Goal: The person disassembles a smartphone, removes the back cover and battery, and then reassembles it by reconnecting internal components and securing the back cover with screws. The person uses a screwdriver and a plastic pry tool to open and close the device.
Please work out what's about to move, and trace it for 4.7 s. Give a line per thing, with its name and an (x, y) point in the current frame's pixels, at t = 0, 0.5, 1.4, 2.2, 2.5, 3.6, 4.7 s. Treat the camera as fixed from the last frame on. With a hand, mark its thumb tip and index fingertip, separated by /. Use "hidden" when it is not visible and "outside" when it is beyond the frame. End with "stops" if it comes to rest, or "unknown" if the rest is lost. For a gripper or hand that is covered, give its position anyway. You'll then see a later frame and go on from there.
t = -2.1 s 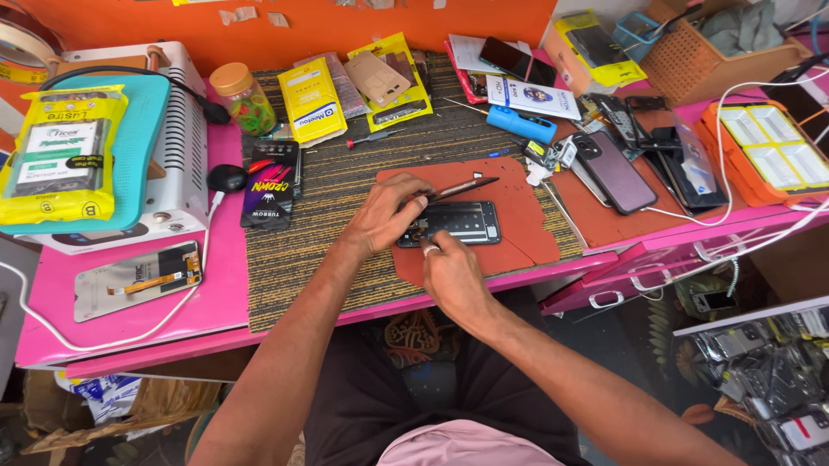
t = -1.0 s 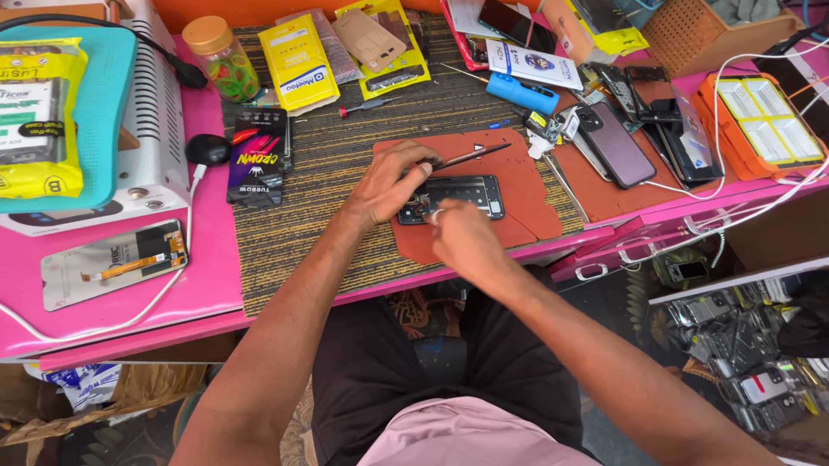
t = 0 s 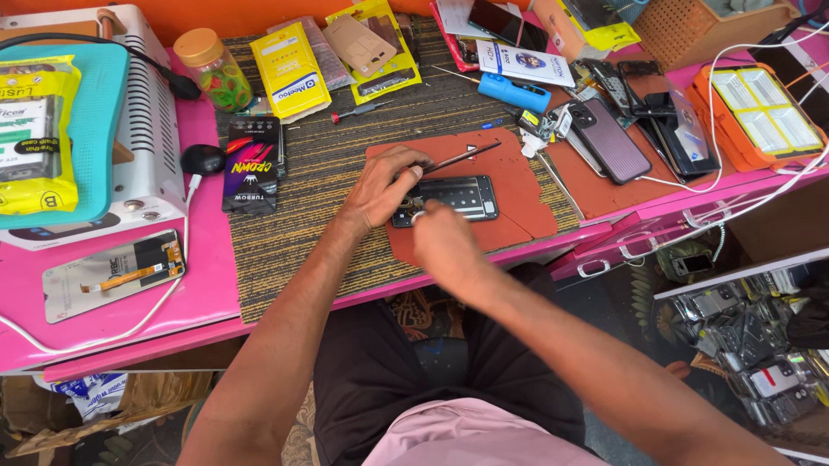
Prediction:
left hand: (417, 173)/(428, 166) (413, 169)/(424, 164) (411, 176)/(421, 167) (407, 173)/(417, 166) (403, 173)/(414, 168) stops
right hand: (427, 238)/(425, 232) (441, 215)/(420, 215) (427, 242)/(425, 233) (442, 217)/(420, 215) (441, 219)/(420, 214) (447, 223)/(418, 217) (450, 216)/(419, 211)

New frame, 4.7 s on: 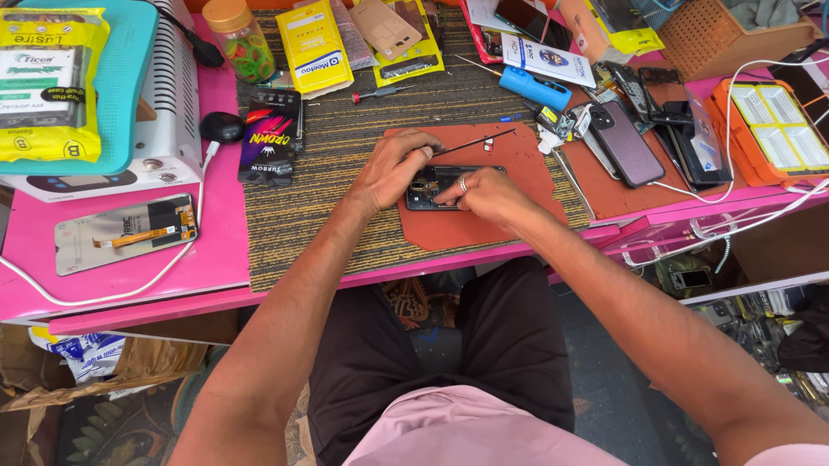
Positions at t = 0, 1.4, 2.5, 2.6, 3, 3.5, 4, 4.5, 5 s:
dark phone back cover: (464, 145) (464, 147) (460, 145) (459, 142) (450, 138) (451, 140) (466, 164) (476, 155) (477, 158)
left hand: (426, 152)/(440, 149) (426, 153)/(439, 148) (420, 153)/(432, 147) (420, 152)/(432, 146) (416, 147)/(426, 144) (422, 140)/(422, 143) (438, 141)/(446, 151) (426, 162)/(433, 138) (437, 155)/(436, 137)
right hand: (467, 206)/(436, 198) (447, 202)/(440, 200) (441, 198)/(447, 184) (444, 199)/(446, 180) (444, 197)/(455, 173) (457, 190)/(447, 177) (476, 156)/(479, 156) (483, 139)/(474, 156) (480, 139)/(471, 155)

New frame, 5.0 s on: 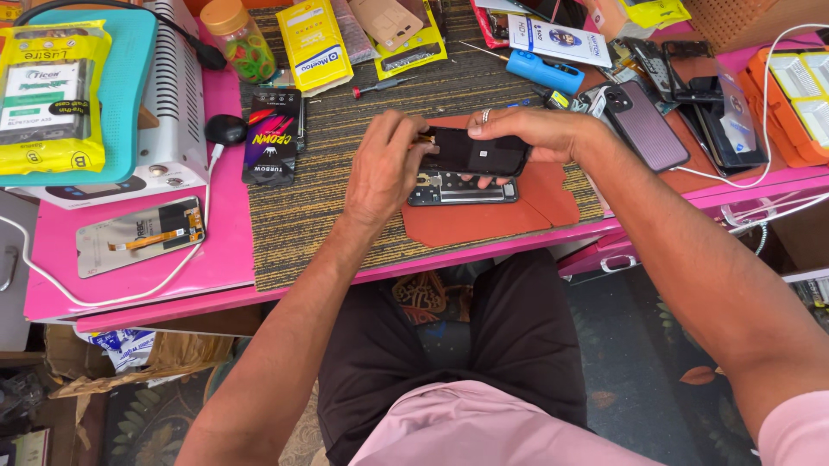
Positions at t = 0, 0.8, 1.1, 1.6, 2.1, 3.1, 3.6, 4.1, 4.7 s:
dark phone back cover: (469, 150) (464, 146) (461, 146) (444, 146) stops
left hand: (427, 150)/(424, 131) (422, 162)/(421, 144) (424, 150)/(429, 138) (429, 200)/(433, 187) (433, 204)/(433, 199) (436, 223)/(435, 195) (434, 220)/(432, 211) (436, 223)/(439, 211) (430, 225)/(436, 203)
right hand: (473, 131)/(466, 147) (471, 126)/(466, 142) (468, 127)/(461, 141) (457, 149)/(459, 143) (452, 151)/(458, 147) stops

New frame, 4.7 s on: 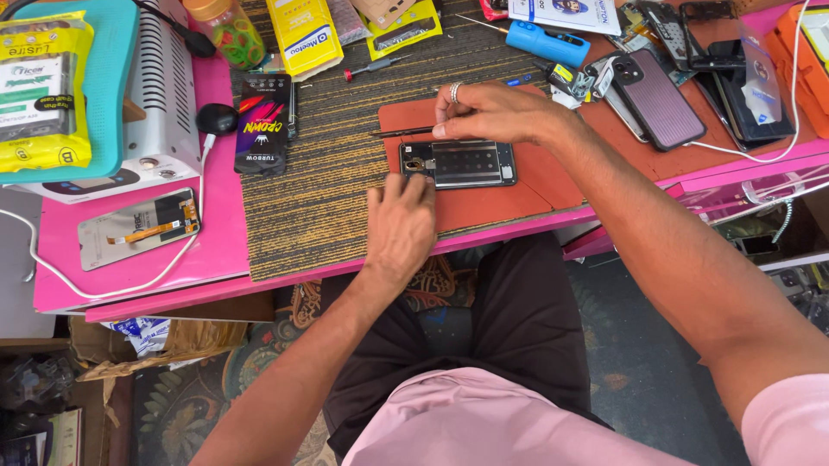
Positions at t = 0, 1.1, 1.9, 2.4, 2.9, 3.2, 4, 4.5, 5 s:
left hand: (422, 210)/(427, 188) (404, 200)/(424, 179) (424, 185)/(425, 176) (422, 194)/(428, 183) (424, 188)/(428, 178) (423, 181)/(421, 175) (424, 171)/(380, 154) (420, 170)/(390, 170) (414, 174)/(386, 178)

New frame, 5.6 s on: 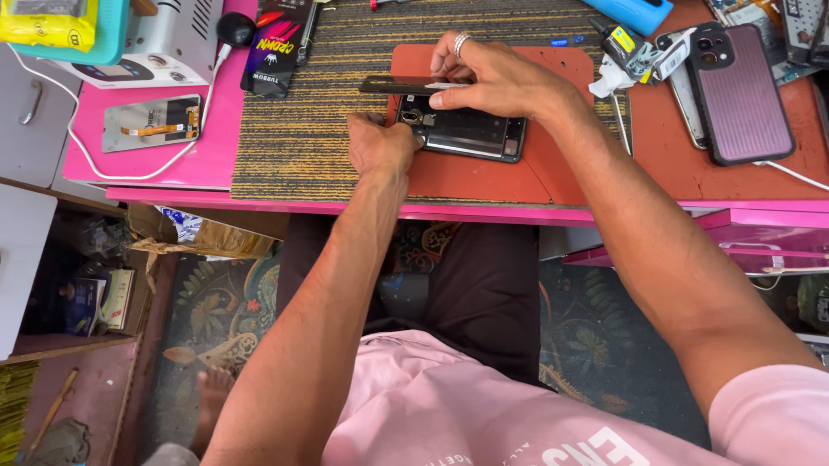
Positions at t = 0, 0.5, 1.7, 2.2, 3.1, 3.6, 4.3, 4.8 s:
left hand: (420, 134)/(382, 117) (418, 140)/(391, 123) (420, 139)/(393, 124) (428, 142)/(393, 113) (428, 136)/(400, 126) (423, 136)/(397, 129) (423, 138)/(406, 135) (425, 142)/(406, 130)

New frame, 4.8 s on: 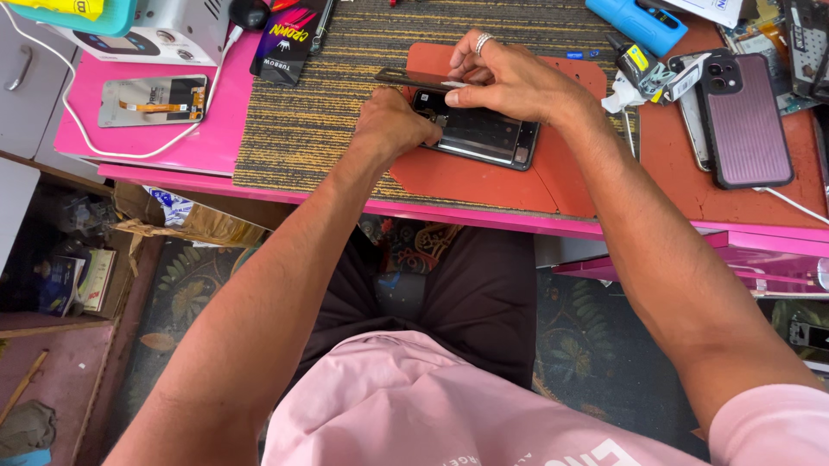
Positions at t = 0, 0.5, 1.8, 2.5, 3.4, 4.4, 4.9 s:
dark phone back cover: (438, 83) (442, 87) (468, 96) (462, 101) (471, 102) (476, 95) (478, 99)
small metal bracket: hidden hidden hidden hidden (493, 36) (464, 154) (442, 146)
left hand: (435, 142)/(416, 128) (439, 143)/(413, 112) (437, 35)/(438, 71) (417, 43)/(425, 71) (416, 111)/(419, 89) (418, 101)/(424, 90) (419, 104)/(423, 95)
right hand: (451, 100)/(458, 66) (457, 107)/(462, 73) (474, 83)/(474, 91) (483, 84)/(489, 76) (504, 38)/(496, 23) (465, 153)/(465, 144) (449, 146)/(449, 137)

